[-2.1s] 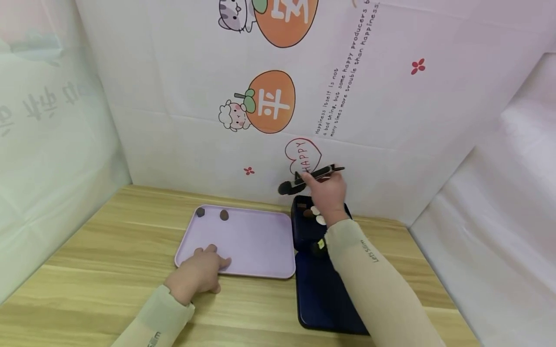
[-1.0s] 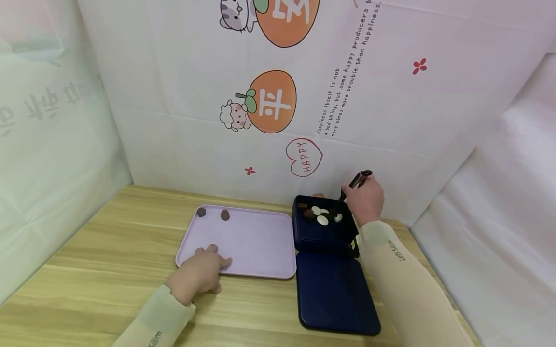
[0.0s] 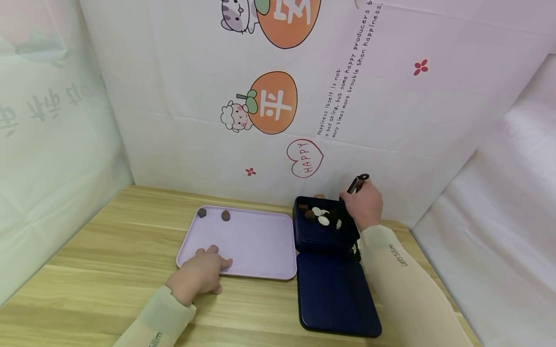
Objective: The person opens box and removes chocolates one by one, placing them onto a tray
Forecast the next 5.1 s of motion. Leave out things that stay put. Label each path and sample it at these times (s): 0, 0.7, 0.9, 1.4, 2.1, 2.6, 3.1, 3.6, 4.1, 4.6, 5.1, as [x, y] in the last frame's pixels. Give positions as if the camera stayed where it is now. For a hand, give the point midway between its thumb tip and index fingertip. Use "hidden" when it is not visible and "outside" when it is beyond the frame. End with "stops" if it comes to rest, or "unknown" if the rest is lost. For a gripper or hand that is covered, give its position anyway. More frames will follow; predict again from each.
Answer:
black kitchen tongs: [349, 194] [351, 194] [352, 194] [355, 193] [339, 181] [297, 187] [274, 196] [267, 200] [267, 201] [276, 196] [302, 185]
small white oval chocolate: [339, 224] [341, 226] [340, 227] [331, 219] [303, 200] hidden hidden hidden hidden [250, 217] [250, 217]
right hand: [354, 189] [356, 190] [356, 190] [365, 183] [350, 171] [305, 177] [279, 190] [272, 196] [271, 196] [280, 192] [309, 178]

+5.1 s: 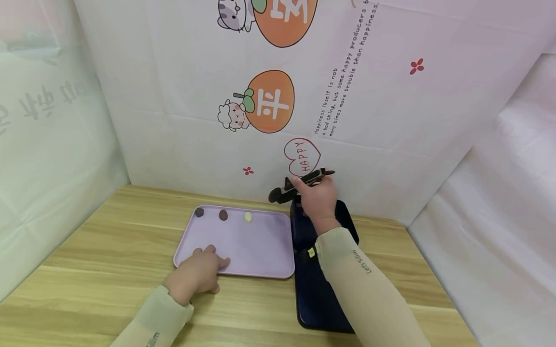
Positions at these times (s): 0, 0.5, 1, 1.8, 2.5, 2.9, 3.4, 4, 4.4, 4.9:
black kitchen tongs: [300, 184] [348, 190] [350, 201] [342, 207] [340, 208] [347, 208] [350, 207] [357, 201] [345, 193] [307, 192]
white oval chocolate: [321, 219] [321, 219] [321, 219] [330, 224] [320, 231] [323, 231] [335, 228] [315, 211] [302, 203] [290, 212]
right hand: [306, 177] [353, 185] [358, 194] [344, 207] [344, 206] [353, 204] [356, 204] [372, 189] [359, 181] [313, 185]

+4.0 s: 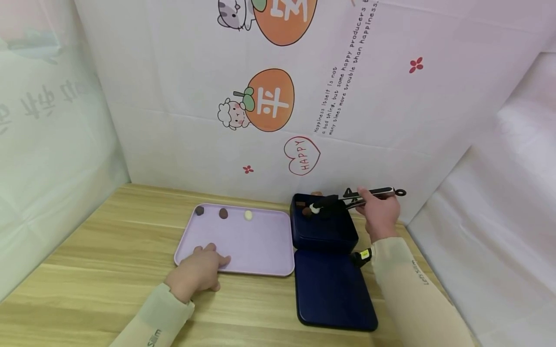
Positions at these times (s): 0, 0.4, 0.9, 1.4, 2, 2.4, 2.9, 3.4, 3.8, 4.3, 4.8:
black kitchen tongs: [356, 200] [344, 191] [307, 191] [290, 199] [293, 201] [317, 195] [354, 194] [357, 199] [354, 200] [344, 199] [330, 204]
white oval chocolate: [314, 209] [302, 202] [290, 211] [278, 220] stops
dark oval chocolate: hidden [325, 214] [325, 214] [325, 214] [325, 214] [325, 214] [325, 214] [325, 214] [325, 214] [322, 219] [318, 225]
left hand: [228, 274] [228, 274] [228, 274] [228, 274] [228, 284] stops
right hand: [371, 187] [359, 180] [313, 184] [292, 197] [297, 197] [325, 186] [365, 187] [370, 190] [365, 191] [346, 199] [331, 205]

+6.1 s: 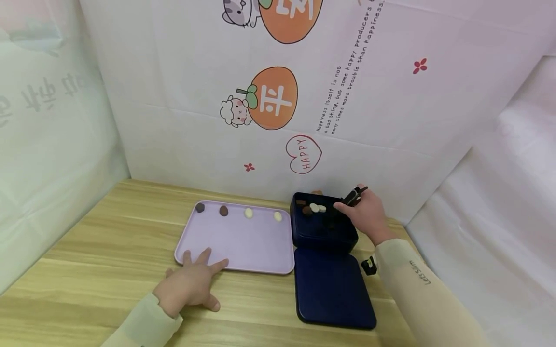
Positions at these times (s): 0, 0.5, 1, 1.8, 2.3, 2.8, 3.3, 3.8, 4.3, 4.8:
black kitchen tongs: [346, 203] [349, 205] [351, 205] [354, 195] [310, 188] [244, 204] [225, 208] [223, 209] [223, 209] [253, 194]
dark oval chocolate: [331, 225] [328, 225] [333, 225] hidden hidden hidden hidden [199, 223] stops
right hand: [348, 200] [355, 203] [357, 201] [371, 184] [318, 179] [250, 200] [231, 206] [229, 207] [228, 205] [258, 191]

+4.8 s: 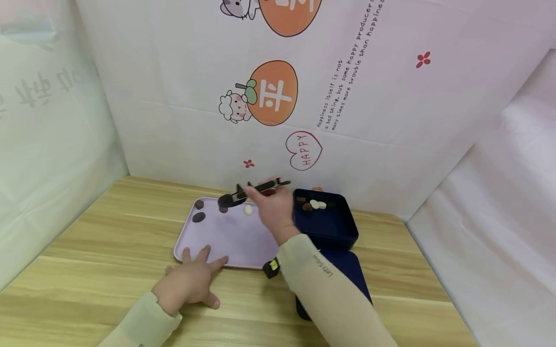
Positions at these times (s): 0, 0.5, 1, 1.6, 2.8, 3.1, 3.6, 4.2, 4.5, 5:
black kitchen tongs: [253, 192] [335, 180] [347, 187] [341, 190] [345, 196] [349, 195] [360, 197] [341, 185] [318, 187] [268, 199]
white oblong chocolate: [321, 204] [321, 204] [321, 204] [321, 204] [327, 217] [331, 217] [321, 210] [296, 193] [279, 202] [259, 213]
right hand: [257, 189] [339, 175] [351, 182] [347, 184] [350, 192] [354, 191] [383, 186] [359, 173] [332, 175] [273, 194]

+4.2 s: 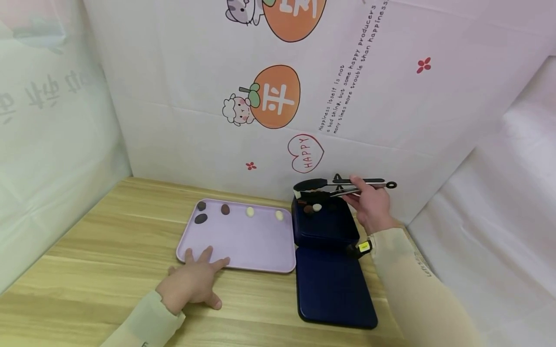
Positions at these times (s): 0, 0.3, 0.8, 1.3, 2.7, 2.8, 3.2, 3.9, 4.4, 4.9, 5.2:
black kitchen tongs: [342, 187] [320, 189] [270, 201] [256, 208] [256, 204] [256, 203] [281, 190] [353, 188] [348, 193] stops
white oblong chocolate: [298, 195] [281, 204] [261, 215] [241, 225] [224, 219] stops
right hand: [360, 176] [333, 178] [276, 196] [262, 203] [261, 201] [262, 200] [286, 186] [363, 179] [360, 186] stops

